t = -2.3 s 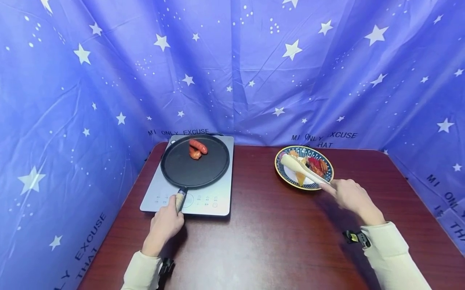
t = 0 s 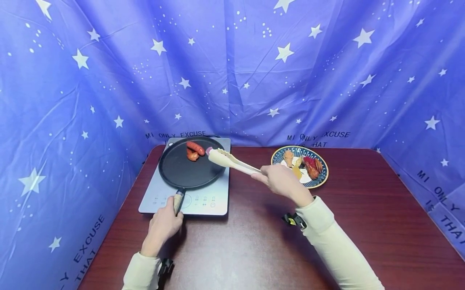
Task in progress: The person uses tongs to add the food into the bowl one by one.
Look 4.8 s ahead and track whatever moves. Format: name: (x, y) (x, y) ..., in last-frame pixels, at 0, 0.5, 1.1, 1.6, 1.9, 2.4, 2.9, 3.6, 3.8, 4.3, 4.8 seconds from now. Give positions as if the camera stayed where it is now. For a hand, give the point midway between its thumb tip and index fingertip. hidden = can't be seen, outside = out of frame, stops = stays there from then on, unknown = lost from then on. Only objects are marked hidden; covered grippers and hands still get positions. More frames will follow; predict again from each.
cream kitchen tongs: (236, 164) (226, 169) (219, 172) (214, 175) (213, 176) (209, 176) (206, 176) (202, 174) (200, 173) (198, 171) (197, 168)
purple and white onion wedge: (210, 151) (198, 158) (193, 164) (189, 169) (188, 170) (186, 170) (183, 168) (180, 166) (178, 165) (177, 163) (176, 161)
right hand: (265, 179) (253, 182) (244, 183) (239, 185) (237, 185) (234, 186) (230, 186) (225, 185) (224, 183) (220, 182) (217, 180)

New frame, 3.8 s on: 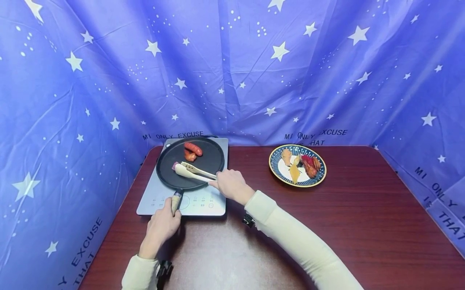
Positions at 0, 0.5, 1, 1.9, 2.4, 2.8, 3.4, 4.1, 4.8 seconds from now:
cream kitchen tongs: (198, 174) (195, 172) (194, 169) (191, 165) (190, 163) (189, 163) (189, 162) (189, 162) (208, 155)
purple and white onion wedge: (175, 166) (173, 164) (173, 162) (171, 158) (171, 157) (170, 156) (170, 156) (173, 158) (173, 158)
right hand: (221, 184) (218, 182) (214, 180) (210, 175) (209, 173) (208, 172) (207, 171) (206, 171) (230, 166)

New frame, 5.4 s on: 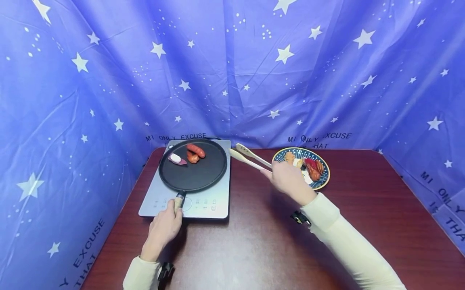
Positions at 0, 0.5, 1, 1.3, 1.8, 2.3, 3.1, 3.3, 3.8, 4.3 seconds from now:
cream kitchen tongs: (254, 160) (293, 166) (309, 179) (314, 181) (320, 188) (319, 184) (317, 181) (316, 181) (314, 180) (312, 179)
flat yellow food slice: (298, 176) (298, 176) (298, 176) (298, 176) (298, 176) (299, 171) (298, 167) (297, 167) (295, 165) (292, 163)
right hand: (276, 173) (315, 180) (330, 194) (339, 200) (344, 205) (342, 201) (340, 198) (340, 198) (338, 198) (336, 197)

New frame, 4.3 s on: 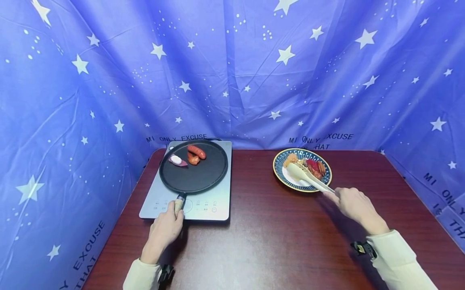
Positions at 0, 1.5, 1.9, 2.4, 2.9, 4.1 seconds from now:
cream kitchen tongs: (313, 180) (289, 162) (271, 162) (253, 164) (244, 164) (230, 162)
flat yellow food slice: (293, 164) (263, 144) (244, 144) (227, 149) (218, 149) (210, 152)
right hand: (338, 199) (315, 180) (297, 179) (279, 180) (267, 179) (251, 173)

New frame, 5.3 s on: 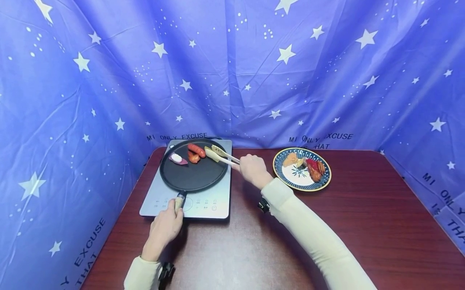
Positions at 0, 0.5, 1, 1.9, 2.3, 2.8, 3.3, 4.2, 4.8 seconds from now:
cream kitchen tongs: (225, 159) (223, 157) (220, 156) (218, 154) (218, 153) (218, 152) (217, 152) (244, 148) (277, 154)
right hand: (244, 168) (242, 166) (239, 166) (236, 164) (236, 163) (235, 162) (235, 162) (263, 160) (297, 170)

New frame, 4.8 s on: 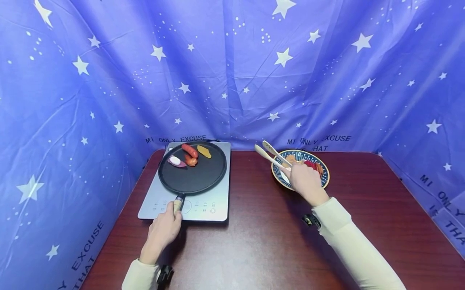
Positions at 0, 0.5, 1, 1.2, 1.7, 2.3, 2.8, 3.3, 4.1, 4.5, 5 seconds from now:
cream kitchen tongs: (275, 156) (291, 166) (297, 170) (299, 171) (308, 173) (307, 171) (302, 169) (302, 166) (303, 170) (301, 173) (300, 173)
right hand: (295, 172) (311, 179) (317, 183) (320, 183) (330, 189) (327, 184) (325, 180) (322, 178) (322, 181) stops

